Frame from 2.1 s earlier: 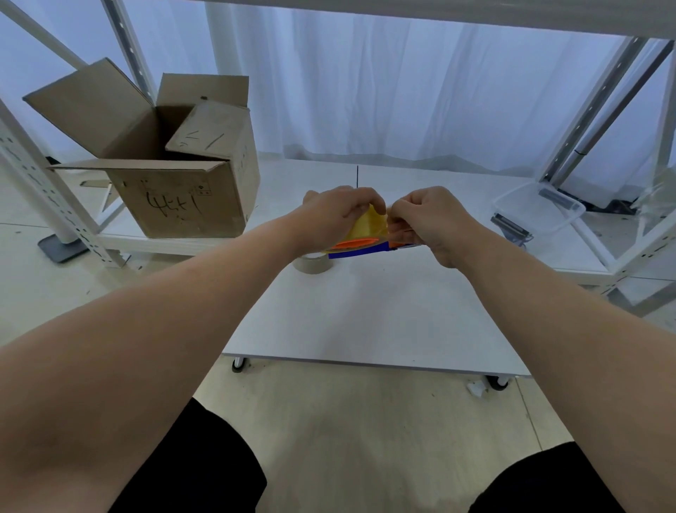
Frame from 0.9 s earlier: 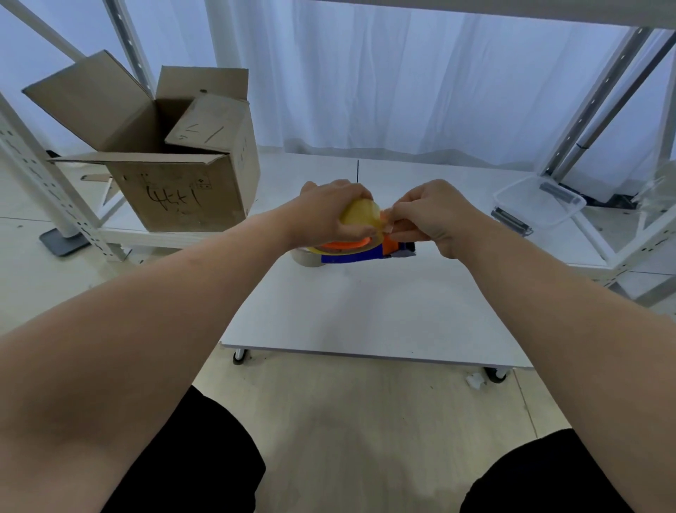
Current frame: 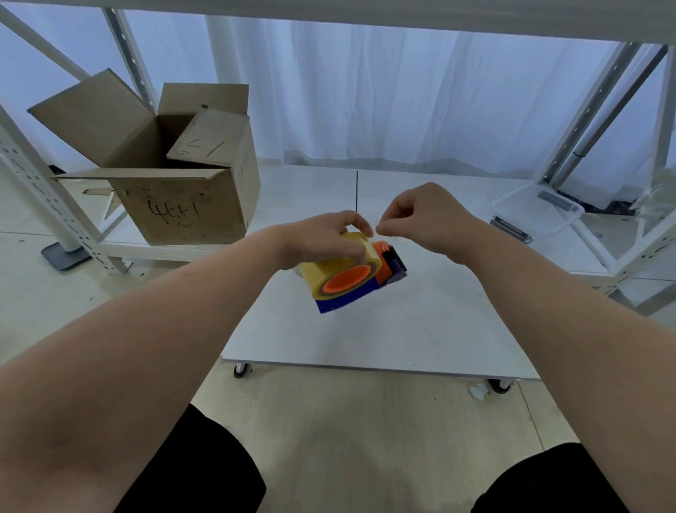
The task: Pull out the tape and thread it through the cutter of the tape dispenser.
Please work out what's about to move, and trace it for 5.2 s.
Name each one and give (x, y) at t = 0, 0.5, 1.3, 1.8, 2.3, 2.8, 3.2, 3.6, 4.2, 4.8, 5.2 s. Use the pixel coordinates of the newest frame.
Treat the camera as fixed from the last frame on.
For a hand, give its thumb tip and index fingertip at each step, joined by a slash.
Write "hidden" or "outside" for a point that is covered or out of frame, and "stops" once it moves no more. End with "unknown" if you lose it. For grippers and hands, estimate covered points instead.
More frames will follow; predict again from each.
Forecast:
orange and blue tape dispenser with yellowish tape roll: (351, 271) (347, 249) (373, 233) (378, 240) (381, 243) (380, 248) (387, 276) (395, 276) (385, 278) (369, 279) (371, 277)
left hand: (371, 256)/(375, 235) (356, 193)/(358, 203) (364, 193)/(368, 198) (354, 220)/(360, 222) (358, 205)/(351, 237) (352, 225)/(347, 229) (358, 238)/(356, 243) (379, 249)/(377, 252) (375, 241)/(376, 249) (368, 245)/(362, 246) (363, 257)/(354, 253)
right hand: (380, 225)/(382, 228) (400, 205)/(396, 213) (380, 240)/(367, 213) (381, 261)/(375, 209) (382, 264)/(384, 209) (380, 266)/(388, 218) (389, 293)/(386, 246) (405, 283)/(409, 224) (400, 267)/(401, 236) (360, 280)/(391, 234) (366, 276)/(396, 235)

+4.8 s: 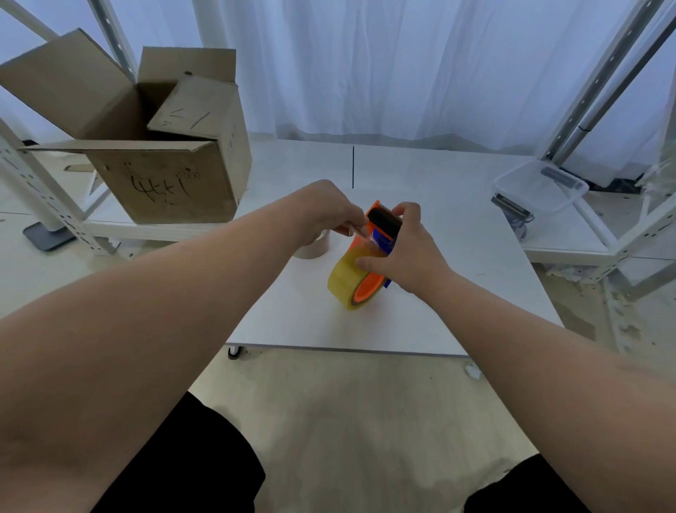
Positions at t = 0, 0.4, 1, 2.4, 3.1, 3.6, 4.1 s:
left hand: (365, 222)/(358, 223) (359, 235)/(350, 231) (355, 238)/(356, 230) (373, 214)/(377, 214) (365, 211)/(361, 210) (378, 207)/(376, 207) (386, 210)/(389, 213)

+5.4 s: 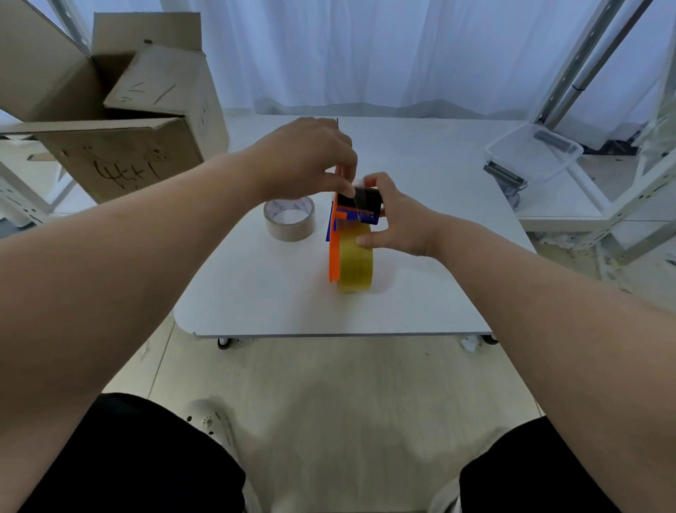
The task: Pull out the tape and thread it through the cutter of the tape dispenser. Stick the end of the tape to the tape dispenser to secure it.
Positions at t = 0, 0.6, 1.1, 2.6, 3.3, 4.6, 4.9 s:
orange and blue tape dispenser with yellowish tape roll: (353, 239) (348, 239) (339, 242) (364, 228) (355, 208) (346, 236) (336, 233)
left hand: (356, 185)/(347, 180) (350, 178)/(340, 177) (347, 176)/(338, 172) (332, 197)/(336, 193) (309, 190)/(304, 184) (335, 166)/(331, 177) (336, 161)/(335, 175)
right hand: (352, 240)/(355, 189) (344, 243)/(350, 187) (326, 260)/(348, 202) (369, 247)/(364, 199) (343, 226)/(357, 176) (344, 251)/(351, 189) (318, 199)/(352, 171)

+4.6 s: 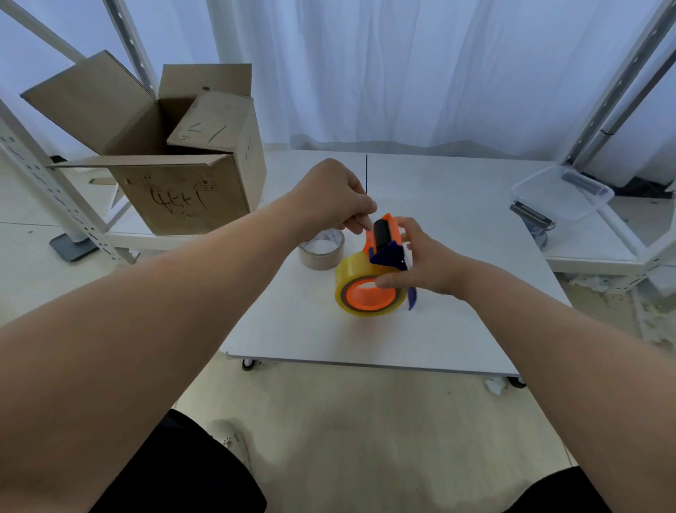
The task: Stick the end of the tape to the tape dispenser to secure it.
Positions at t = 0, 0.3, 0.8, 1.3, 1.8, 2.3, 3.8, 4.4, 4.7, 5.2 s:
orange and blue tape dispenser with yellowish tape roll: (376, 270) (367, 267) (369, 270) (372, 265) (378, 270) (377, 273) (382, 278) (382, 274) (378, 282) (375, 286)
left hand: (371, 206)/(366, 216) (371, 202)/(370, 214) (386, 186)/(377, 205) (350, 184)/(346, 185) (415, 256)/(380, 235) (408, 255)/(373, 239) (407, 262)/(374, 243) (406, 280)/(379, 223) (419, 254)/(383, 229) (412, 261)/(380, 240)
right hand: (374, 284)/(382, 226) (353, 235)/(385, 211) (385, 222)/(392, 226) (397, 231)/(401, 238) (398, 224)/(400, 230) (401, 220)/(398, 228) (415, 210)/(407, 218) (423, 209)/(417, 213) (415, 208)/(409, 215) (421, 213)/(414, 217)

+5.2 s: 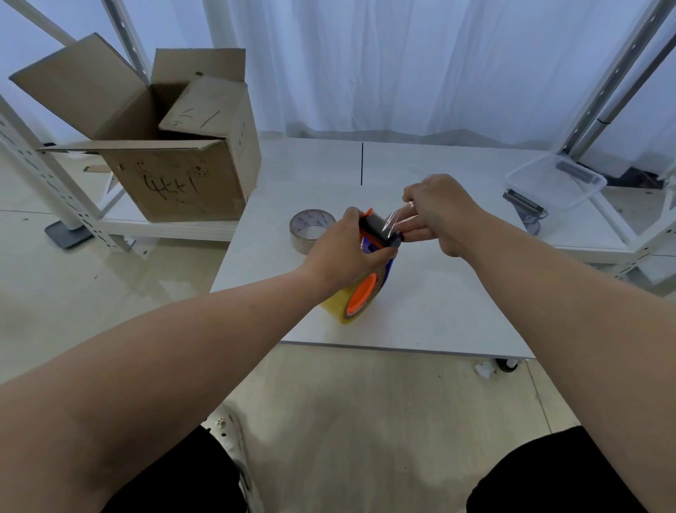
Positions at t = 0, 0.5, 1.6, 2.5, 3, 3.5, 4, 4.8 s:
orange and blue tape dispenser with yellowish tape roll: (363, 269) (375, 273) (373, 269) (378, 268) (377, 265) stops
left hand: (400, 243)/(369, 223) (410, 242)/(375, 225) (408, 253)/(376, 227) (413, 250)/(377, 226) (410, 249)/(378, 225) (408, 257)/(376, 224) (404, 244)/(368, 219) (393, 258)/(372, 220)
right hand: (409, 196)/(402, 200) (414, 183)/(406, 187) (412, 173)/(406, 180) (406, 153)/(402, 160) (421, 155)/(413, 161) (432, 150)/(425, 150) (428, 140)/(427, 148) (432, 218)/(432, 215)

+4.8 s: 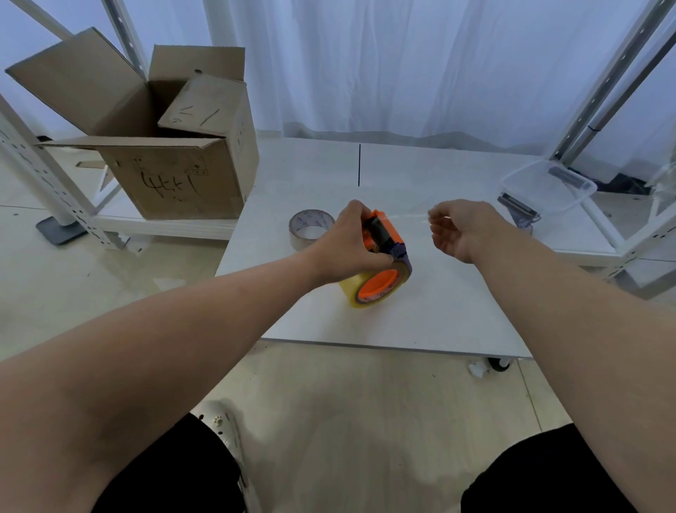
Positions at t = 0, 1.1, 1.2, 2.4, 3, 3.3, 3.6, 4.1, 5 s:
orange and blue tape dispenser with yellowish tape roll: (378, 262) (334, 263) (336, 265) (340, 267) (346, 269) (348, 269) (350, 267) (354, 264) (346, 261)
left hand: (394, 258)/(373, 221) (298, 265)/(317, 234) (300, 266)/(322, 235) (304, 266)/(332, 243) (313, 266)/(342, 247) (315, 265)/(343, 247) (321, 264)/(349, 245) (325, 257)/(353, 241) (315, 251)/(338, 230)
right hand: (431, 220)/(431, 217) (364, 234)/(362, 235) (358, 230)/(357, 225) (354, 229)/(351, 234) (322, 228)/(321, 224) (327, 217)/(332, 224) (337, 212)/(335, 227) (359, 229)/(367, 232) (346, 266)/(351, 227)

